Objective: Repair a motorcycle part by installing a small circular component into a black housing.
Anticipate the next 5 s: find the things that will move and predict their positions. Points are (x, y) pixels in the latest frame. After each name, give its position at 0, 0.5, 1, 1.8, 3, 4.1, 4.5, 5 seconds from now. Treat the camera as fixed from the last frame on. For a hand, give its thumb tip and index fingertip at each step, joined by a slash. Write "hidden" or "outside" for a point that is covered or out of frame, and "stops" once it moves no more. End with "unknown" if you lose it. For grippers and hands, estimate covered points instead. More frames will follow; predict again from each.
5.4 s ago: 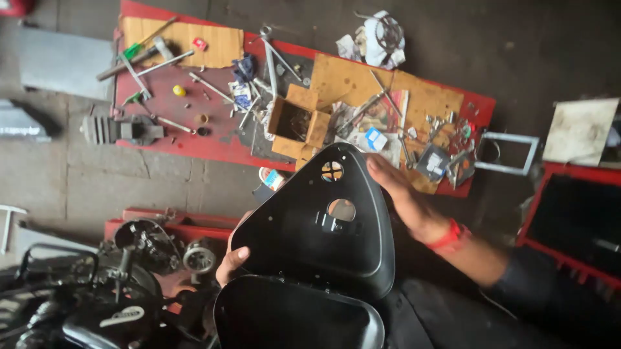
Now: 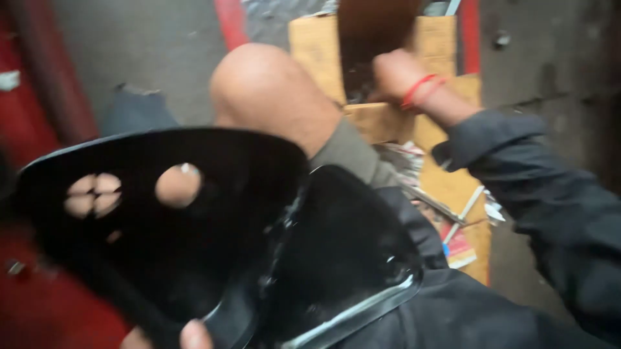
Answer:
small silver lock cylinder: hidden hidden (404, 143) (361, 224) (338, 262) (339, 255) (336, 240) (328, 224)
thin metal ring nut: hidden hidden hidden hidden (346, 259) (335, 255) (333, 240) (324, 224)
right hand: (377, 98)/(390, 82) (378, 93)/(389, 74) (421, 145)/(401, 120) (388, 241)/(355, 204) (363, 278)/(356, 237) (373, 267)/(355, 232) (370, 259)/(352, 226) (365, 239)/(348, 203)

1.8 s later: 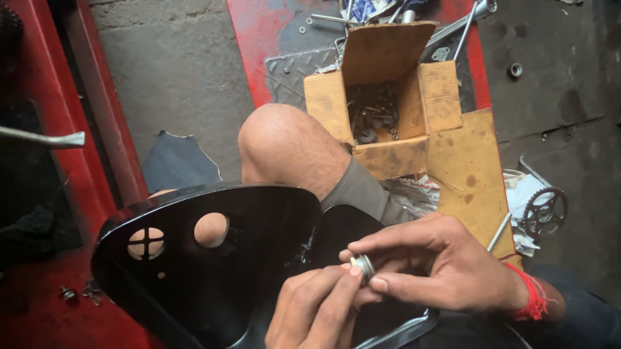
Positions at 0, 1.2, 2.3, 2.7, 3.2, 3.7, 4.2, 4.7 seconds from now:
small silver lock cylinder: (359, 268) (333, 305) (338, 297) (338, 282) (333, 265) (334, 264) (338, 273) (341, 254)
thin metal ring nut: hidden (340, 303) (334, 297) (335, 282) (329, 265) (329, 264) (332, 273) (334, 255)
left hand: (364, 281)/(358, 267) (344, 327)/(320, 272) (281, 330)/(259, 274) (314, 296)/(283, 268) (271, 319)/(258, 294) (278, 312)/(258, 280) (300, 293)/(297, 269) (273, 320)/(242, 290)
right hand: (384, 285)/(355, 248) (356, 322)/(347, 283) (367, 310)/(349, 277) (365, 302)/(346, 271) (360, 284)/(342, 250) (362, 283)/(346, 251) (368, 287)/(352, 254) (363, 276)/(349, 243)

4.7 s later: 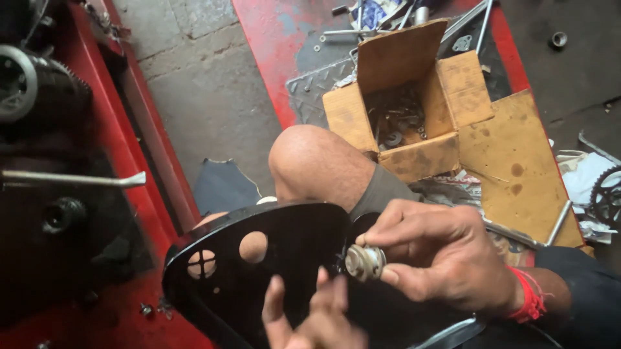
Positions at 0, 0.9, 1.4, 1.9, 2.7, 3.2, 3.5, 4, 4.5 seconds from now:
black hinged housing: (296, 269) (296, 269) (296, 269) (296, 269) (296, 269) (296, 269) (296, 269) (296, 269) (306, 288)
small silver lock cylinder: (364, 262) (362, 265) (356, 295) (349, 300) (338, 303) (352, 293) (358, 293) (467, 257) (488, 232)
thin metal ring nut: (357, 263) (353, 267) (342, 299) (325, 315) (339, 311) (349, 309) (371, 326) outside outside
left hand: (318, 326)/(286, 299) (306, 328)/(307, 314) (361, 317)/(318, 280) (323, 312)/(321, 294) (302, 284)/(332, 266) (369, 312)/(342, 268) (368, 312)/(349, 282) (371, 344)/(376, 331) outside/(419, 343)
right hand: (388, 281)/(369, 251) (385, 281)/(368, 252) (385, 306)/(360, 277) (375, 305)/(345, 284) (358, 333)/(333, 300) (371, 293)/(347, 276) (380, 301)/(362, 280) (492, 265)/(465, 250) (506, 231)/(489, 224)

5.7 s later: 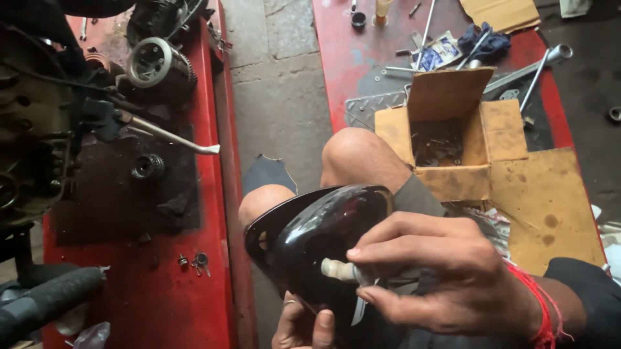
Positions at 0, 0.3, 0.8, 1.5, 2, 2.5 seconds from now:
small silver lock cylinder: (344, 270) (322, 270) (316, 272) (319, 269) (313, 273) (330, 283)
left hand: (324, 309)/(320, 289) (337, 310)/(329, 299) (337, 313)/(332, 300) (338, 313)/(331, 300) (332, 299)/(322, 288) (338, 301)/(339, 288)
right hand: (370, 293)/(358, 255) (345, 293)/(327, 258) (328, 299)/(315, 261) (335, 301)/(319, 270) (331, 304)/(320, 275) (353, 309)/(340, 276)

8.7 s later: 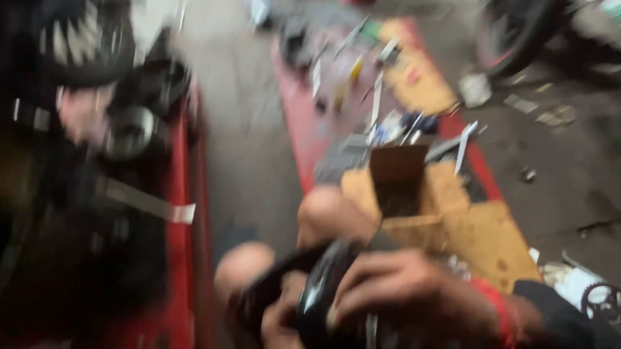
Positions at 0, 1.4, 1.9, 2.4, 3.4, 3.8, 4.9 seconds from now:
black hinged housing: (306, 291) (324, 299) (314, 306) (317, 303) (318, 303) (312, 307) (305, 315)
small silver lock cylinder: hidden (369, 319) (355, 312) (344, 311) (347, 312) (347, 314) (338, 322)
thin metal ring nut: hidden (317, 301) (298, 328) outside outside outside outside
left hand: outside/(331, 333) (361, 331)/(353, 314) outside outside outside outside (371, 340)/(330, 338)
right hand: (370, 340)/(351, 334) (370, 339)/(371, 301) (362, 335)/(359, 299) (354, 339)/(349, 297) (358, 331)/(350, 299) (368, 310)/(351, 300) (359, 339)/(343, 306)

